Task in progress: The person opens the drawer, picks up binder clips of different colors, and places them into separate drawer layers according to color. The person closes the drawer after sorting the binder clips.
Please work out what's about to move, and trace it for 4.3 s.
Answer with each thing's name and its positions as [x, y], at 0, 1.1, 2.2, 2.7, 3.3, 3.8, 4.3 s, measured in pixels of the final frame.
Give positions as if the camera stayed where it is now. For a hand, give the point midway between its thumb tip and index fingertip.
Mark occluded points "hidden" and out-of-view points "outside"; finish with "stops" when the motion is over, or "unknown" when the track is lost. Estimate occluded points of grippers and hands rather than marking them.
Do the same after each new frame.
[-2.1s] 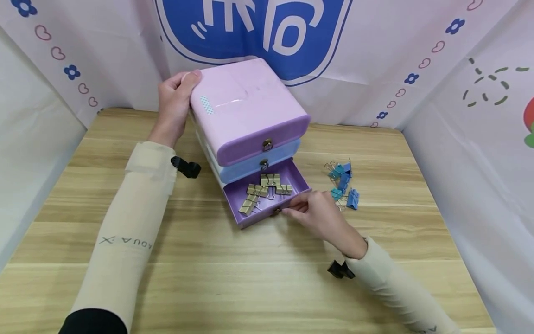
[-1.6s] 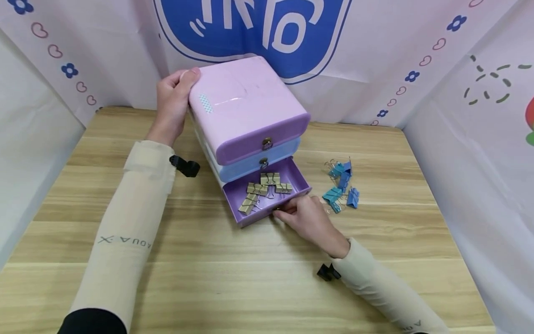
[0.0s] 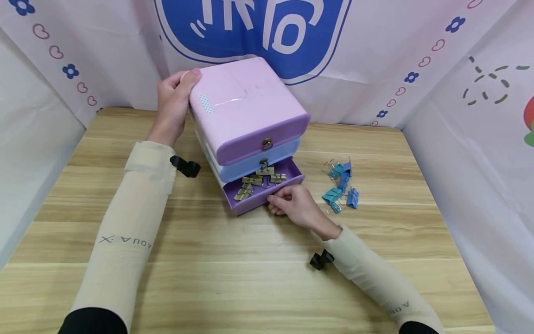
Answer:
purple plastic drawer: [263, 188] [253, 182] [225, 191] stops
light blue plastic drawer: [259, 162] [259, 162] [259, 162] [258, 163] [260, 164] [264, 170] [268, 174]
right hand: [262, 203] [253, 183] [260, 171] [256, 172] [255, 176] [260, 186] [268, 200]

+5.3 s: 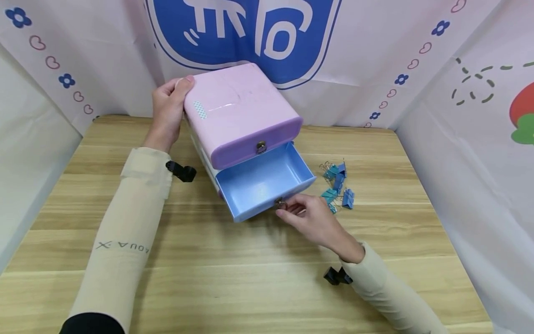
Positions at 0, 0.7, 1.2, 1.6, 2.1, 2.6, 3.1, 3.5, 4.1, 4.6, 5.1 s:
small teal binder clip: [333, 209] [333, 209] [333, 209] [331, 210] [325, 212] [322, 214] [325, 202] [328, 183] [312, 168] [294, 173] [293, 182]
right hand: [273, 212] [315, 195] [323, 209] [321, 214] [318, 215] [316, 212] [320, 199] [324, 183] [307, 168] [288, 170] [292, 165]

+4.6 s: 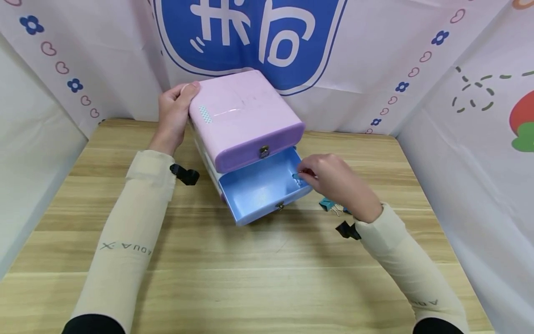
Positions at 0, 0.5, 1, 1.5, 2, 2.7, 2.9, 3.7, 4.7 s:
large teal binder clip: [326, 204] [326, 204] [326, 204] [326, 204] [326, 204] [328, 201] [326, 201] [329, 200] [335, 172]
right hand: [291, 174] [295, 169] [319, 173] [330, 189] [329, 202] [329, 205] [327, 205] [326, 198] [334, 168]

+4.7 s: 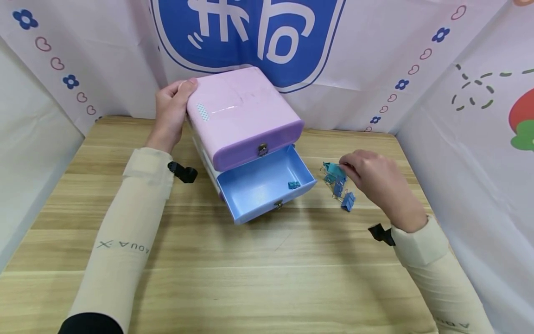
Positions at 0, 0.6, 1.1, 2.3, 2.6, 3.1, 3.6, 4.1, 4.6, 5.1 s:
large teal binder clip: [335, 171] [315, 165] [285, 169] [276, 177] stops
right hand: [333, 167] [312, 161] [283, 165] [277, 168] [295, 162] [320, 158] [327, 163] [324, 172] [321, 174] [320, 176]

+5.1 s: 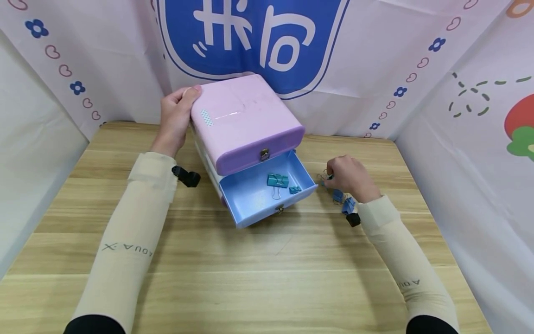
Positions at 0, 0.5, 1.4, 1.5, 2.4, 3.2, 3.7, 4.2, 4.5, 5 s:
large teal binder clip: [329, 179] [328, 178] [332, 161] [328, 160] [290, 177] [257, 204] stops
right hand: [320, 181] [319, 178] [322, 163] [320, 164] [282, 178] [248, 200] [250, 193] [268, 184] [281, 192] [284, 211]

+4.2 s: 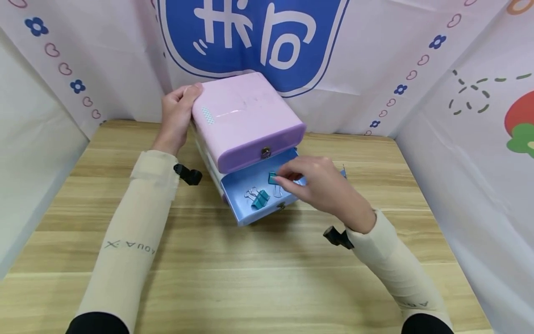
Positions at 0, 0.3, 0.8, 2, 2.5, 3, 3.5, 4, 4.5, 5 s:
light blue plastic drawer: [268, 187] [268, 187] [268, 187] [269, 187] [267, 184] [264, 179] [261, 173] stops
right hand: [269, 182] [283, 189] [286, 209] [273, 214] [269, 207] [263, 194] [257, 183] [254, 178] [258, 180] [264, 165]

